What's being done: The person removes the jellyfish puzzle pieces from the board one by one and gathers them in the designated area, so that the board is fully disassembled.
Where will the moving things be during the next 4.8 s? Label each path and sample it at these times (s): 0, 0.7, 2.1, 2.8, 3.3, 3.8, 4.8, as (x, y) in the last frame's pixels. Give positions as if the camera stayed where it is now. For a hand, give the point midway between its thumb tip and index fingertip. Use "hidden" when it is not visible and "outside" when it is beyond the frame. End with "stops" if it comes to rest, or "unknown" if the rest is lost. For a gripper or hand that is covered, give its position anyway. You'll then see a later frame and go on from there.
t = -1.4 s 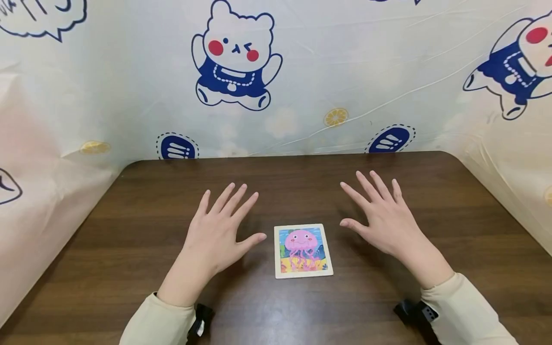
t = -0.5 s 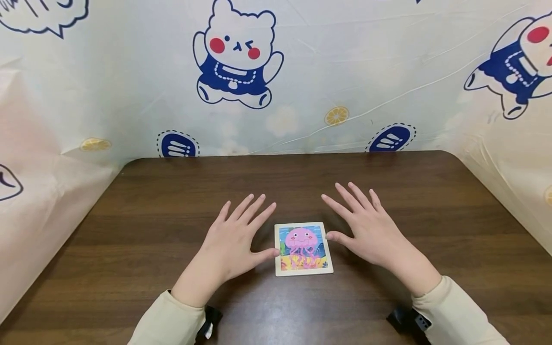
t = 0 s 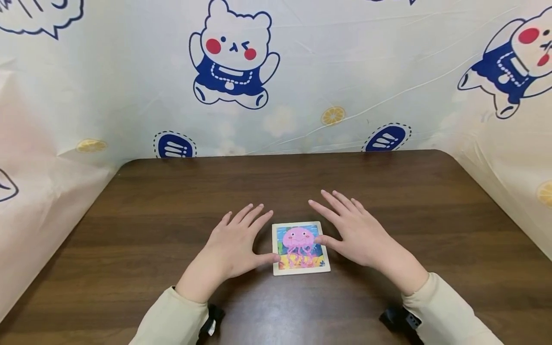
right hand: (305, 221) (289, 234) (277, 236) (275, 230) (272, 232) (272, 233) (275, 229)

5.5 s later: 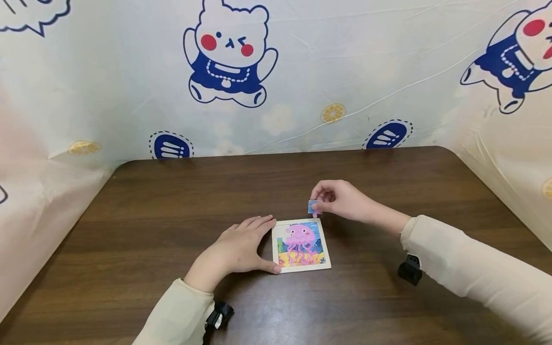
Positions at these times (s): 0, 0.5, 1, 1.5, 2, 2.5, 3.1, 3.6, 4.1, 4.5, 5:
blue and pink corner puzzle piece: (314, 207) (323, 201) (322, 191) stops
right hand: (304, 205) (313, 199) (312, 188) (313, 182) (314, 182) (305, 189) (288, 220) (284, 234) stops

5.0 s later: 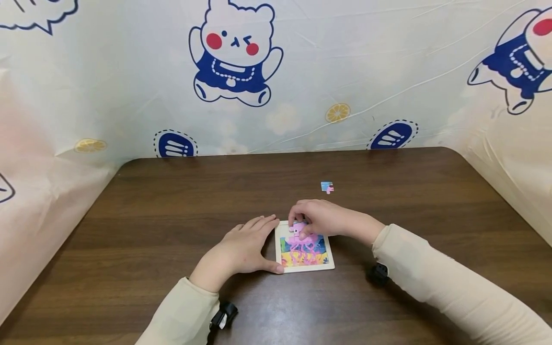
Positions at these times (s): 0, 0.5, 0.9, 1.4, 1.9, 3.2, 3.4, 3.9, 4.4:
pink jellyfish face puzzle piece: (298, 228) (298, 227) (299, 227) (302, 219) (313, 201) (343, 187) (343, 189) (344, 188) hidden
right hand: (287, 233) (290, 229) (294, 227) (296, 217) (306, 197) (340, 185) (340, 185) (341, 183) (321, 187)

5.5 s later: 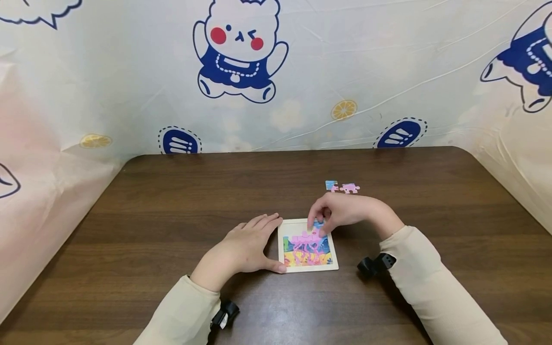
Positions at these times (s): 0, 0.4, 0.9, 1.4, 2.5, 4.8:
blue corner puzzle piece with pink tab: (318, 227) (319, 226) (318, 225) (317, 224) (321, 205) (370, 187)
right hand: (307, 233) (307, 235) (307, 234) (306, 232) (313, 203) (367, 181)

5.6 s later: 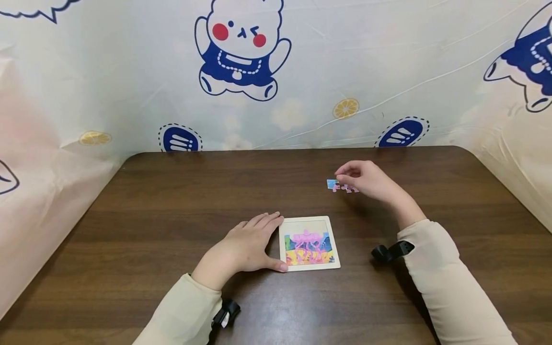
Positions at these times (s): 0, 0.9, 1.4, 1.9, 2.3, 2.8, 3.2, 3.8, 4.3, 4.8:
green and pink edge puzzle piece: (292, 242) (292, 242) (292, 242) (292, 242) (292, 241) (293, 241) (294, 239) (298, 230) (313, 218) (326, 201)
right hand: (330, 178) (293, 207) (290, 234) (286, 243) (286, 243) (288, 244) (289, 245) (295, 231) (307, 217) (319, 200)

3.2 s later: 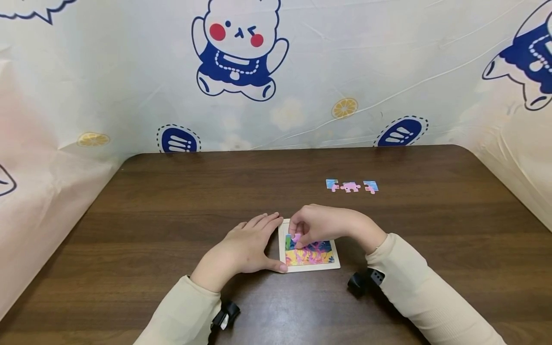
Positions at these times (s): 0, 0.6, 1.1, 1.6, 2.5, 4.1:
green and pink edge puzzle piece: (293, 240) (297, 230) (312, 218) (325, 201) (335, 198) hidden
right hand: (288, 245) (294, 232) (306, 217) (318, 201) (330, 197) (304, 210)

